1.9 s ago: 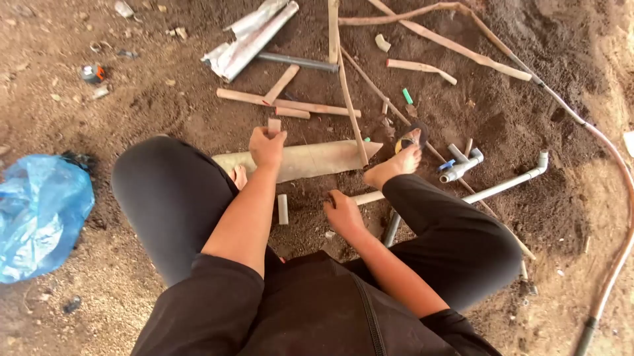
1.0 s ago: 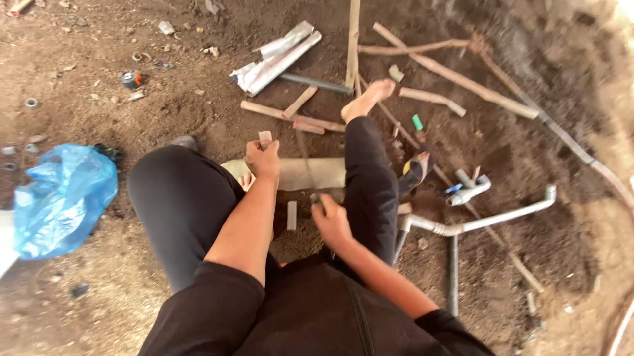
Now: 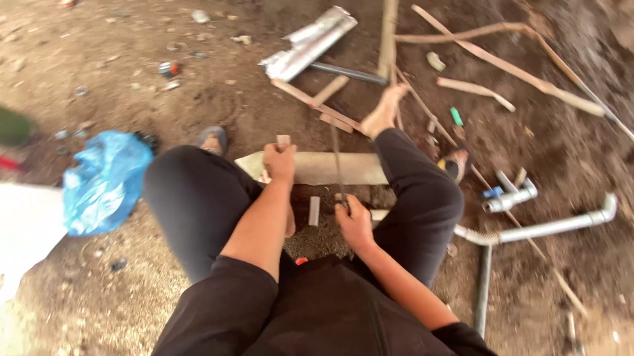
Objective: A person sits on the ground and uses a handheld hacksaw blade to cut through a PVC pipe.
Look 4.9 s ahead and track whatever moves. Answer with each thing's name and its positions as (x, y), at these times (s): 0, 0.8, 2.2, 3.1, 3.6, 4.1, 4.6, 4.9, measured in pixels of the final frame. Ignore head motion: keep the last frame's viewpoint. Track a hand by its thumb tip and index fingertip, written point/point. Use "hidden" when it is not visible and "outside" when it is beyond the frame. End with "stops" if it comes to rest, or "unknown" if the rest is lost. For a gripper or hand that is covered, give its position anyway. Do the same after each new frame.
short pinkish PVC pipe piece with red interior: (283, 144) (287, 150) (106, 128) (111, 95) (108, 79) (111, 81) (106, 93) (111, 110)
hacksaw blade: (339, 170) (342, 180) (328, 122) (308, 128) hidden hidden (313, 138) (336, 166)
long straight pinkish PVC pipe: (319, 106) (319, 106) (319, 106) (285, 132) (295, 142) (320, 158) stops
left hand: (292, 145)/(281, 146) (294, 153)/(283, 150) (107, 126)/(113, 125) (119, 101)/(125, 93) (115, 84)/(121, 79) (119, 86)/(121, 79) (111, 98)/(114, 93) (121, 113)/(119, 108)
right hand: (340, 205)/(337, 198) (341, 207)/(338, 199) (344, 139)/(346, 130) (319, 126)/(319, 132) (344, 124)/(349, 122) (343, 88)/(350, 98) (332, 145)/(344, 120) (341, 186)/(342, 175)

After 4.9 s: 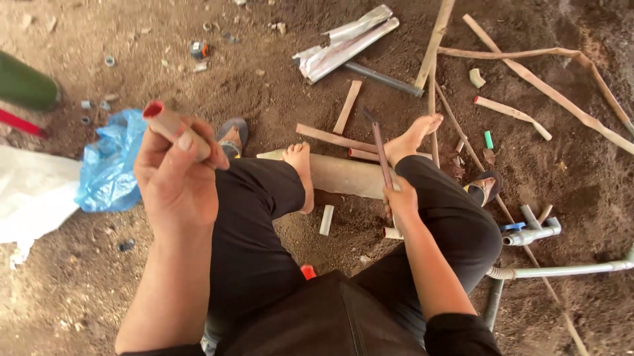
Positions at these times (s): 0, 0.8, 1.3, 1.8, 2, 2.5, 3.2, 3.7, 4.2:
short pinkish PVC pipe piece with red interior: (176, 132) (356, 133) (335, 165) (330, 166) (332, 167) (331, 171) (329, 171) (328, 168) (338, 162)
hacksaw blade: (383, 166) (380, 181) (360, 190) (350, 189) (349, 188) (350, 190) (343, 180) (340, 169) (354, 162)
left hand: (188, 138)/(184, 127) (359, 140)/(357, 136) (341, 169)/(338, 165) (337, 172)/(330, 175) (336, 172)/(331, 174) (333, 175)/(329, 174) (331, 173)/(328, 176) (327, 170)/(326, 173) (338, 164)/(337, 164)
right hand: (386, 190)/(387, 175) (379, 204)/(378, 197) (363, 211)/(360, 210) (357, 213)/(356, 213) (358, 212)/(357, 215) (358, 212)/(357, 217) (350, 207)/(353, 204) (347, 194)/(349, 194) (358, 191)/(359, 190)

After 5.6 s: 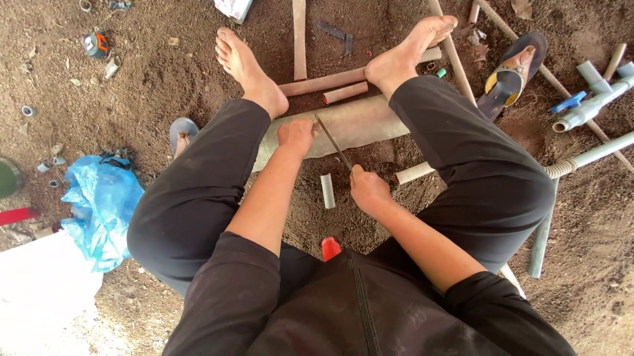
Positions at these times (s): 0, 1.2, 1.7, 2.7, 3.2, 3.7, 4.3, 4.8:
short pinkish PVC pipe piece with red interior: (310, 129) (323, 117) (348, 156) (323, 222) (321, 207) (288, 164) (284, 161) (273, 159)
hacksaw blade: (338, 148) (355, 135) (381, 129) (333, 181) (330, 190) (361, 190) (359, 189) (360, 181)
left hand: (314, 133)/(309, 135) (305, 107)/(304, 108) (341, 152)/(340, 144) (332, 238)/(318, 229) (330, 218)/(325, 209) (298, 168)/(298, 164) (295, 164)/(293, 170) (275, 161)/(284, 167)
right hand: (356, 176)/(359, 174) (360, 166)/(358, 170) (366, 157)/(363, 151) (334, 215)/(330, 203) (334, 204)/(330, 196) (351, 199)/(346, 196) (348, 203)/(345, 198) (351, 194)/(342, 194)

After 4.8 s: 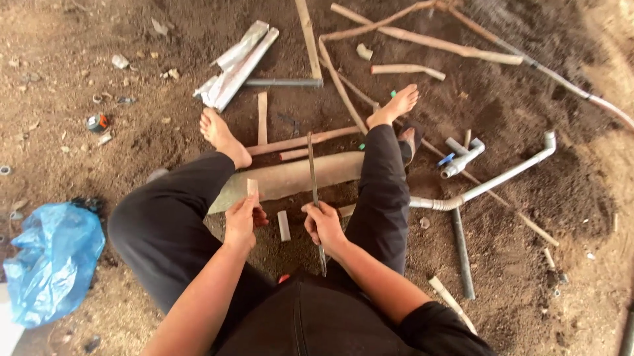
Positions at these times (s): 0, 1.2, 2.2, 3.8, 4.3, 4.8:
short pinkish PVC pipe piece with red interior: (253, 193) (276, 210) (281, 209) (284, 213) (281, 212) (283, 199)
hacksaw blade: (316, 198) (304, 215) (292, 208) (294, 214) (295, 216) (301, 222)
left hand: (254, 193)/(260, 202) (283, 208)/(278, 207) (285, 212)/(281, 212) (240, 204)/(240, 171) (279, 213)/(282, 212) (241, 181)/(227, 141)
right hand: (310, 207)/(304, 211) (309, 232)/(301, 241) (304, 225)/(306, 231) (307, 235)/(309, 234) (312, 236)/(314, 233) (316, 242)/(319, 243)

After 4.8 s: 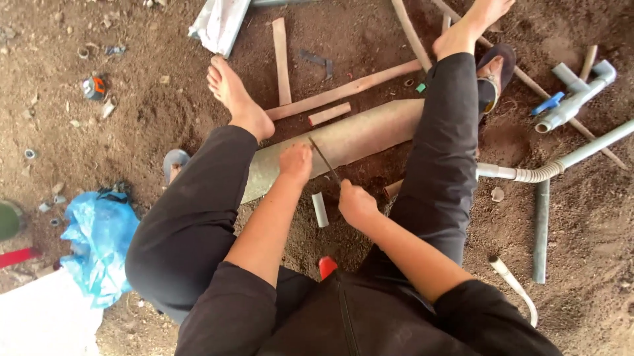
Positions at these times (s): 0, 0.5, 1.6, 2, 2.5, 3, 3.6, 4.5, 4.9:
short pinkish PVC pipe piece with red interior: (306, 148) (312, 140) (295, 183) (281, 180) (284, 172) (280, 168) (277, 174) (287, 180) (290, 178)
hacksaw blade: (328, 165) (338, 139) (313, 203) (303, 202) (298, 197) (299, 194) (285, 184) (290, 196) (293, 198)
left hand: (250, 127)/(221, 66) (289, 101)/(265, 100) (289, 173)/(293, 175) (266, 167)/(278, 179) (257, 159)/(281, 172) (269, 170)/(284, 170) (268, 172)/(284, 175) (271, 178)/(286, 183) (277, 174)/(291, 181)
right hand: (345, 190)/(348, 191) (347, 166)/(350, 177) (327, 227)/(322, 215) (321, 224)/(317, 217) (320, 222)/(326, 220) (324, 220)/(325, 218) (307, 209)/(310, 207) (322, 226)/(320, 222) (326, 227)/(324, 224)

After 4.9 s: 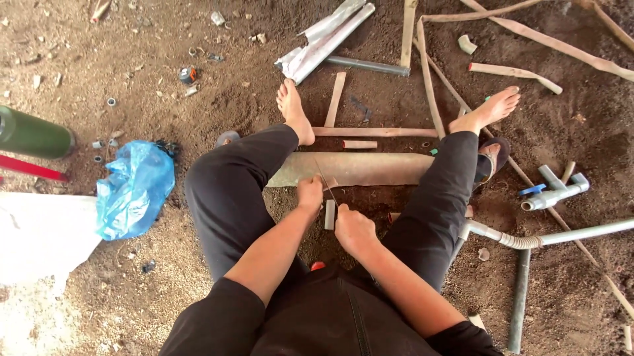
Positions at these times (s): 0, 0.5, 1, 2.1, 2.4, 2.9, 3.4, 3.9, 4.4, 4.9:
short pinkish PVC pipe piece with red interior: (325, 185) (332, 184) (343, 183) (333, 191) (332, 193) (323, 190) (321, 195) (322, 195) (324, 197) (328, 197)
hacksaw blade: (329, 188) (335, 187) (347, 189) (338, 201) (336, 198) (354, 209) (346, 203) (343, 201) (344, 204) (340, 206)
left hand: (317, 178)/(324, 189) (323, 174)/(331, 185) (335, 174)/(343, 181) (325, 179)/(333, 188) (323, 185)/(330, 193) (327, 197)/(324, 186) (328, 197)/(324, 186) (329, 197)/(323, 189) (331, 202)/(326, 194) (333, 204)/(326, 198)
right hand: (347, 219)/(346, 219) (353, 218)/(352, 217) (361, 222)/(360, 222) (351, 224)/(352, 227) (348, 226)/(350, 230) (358, 223)/(358, 225) (354, 223)/(356, 218) (353, 226)/(353, 226) (354, 231)/(356, 238) (350, 232)/(352, 241)

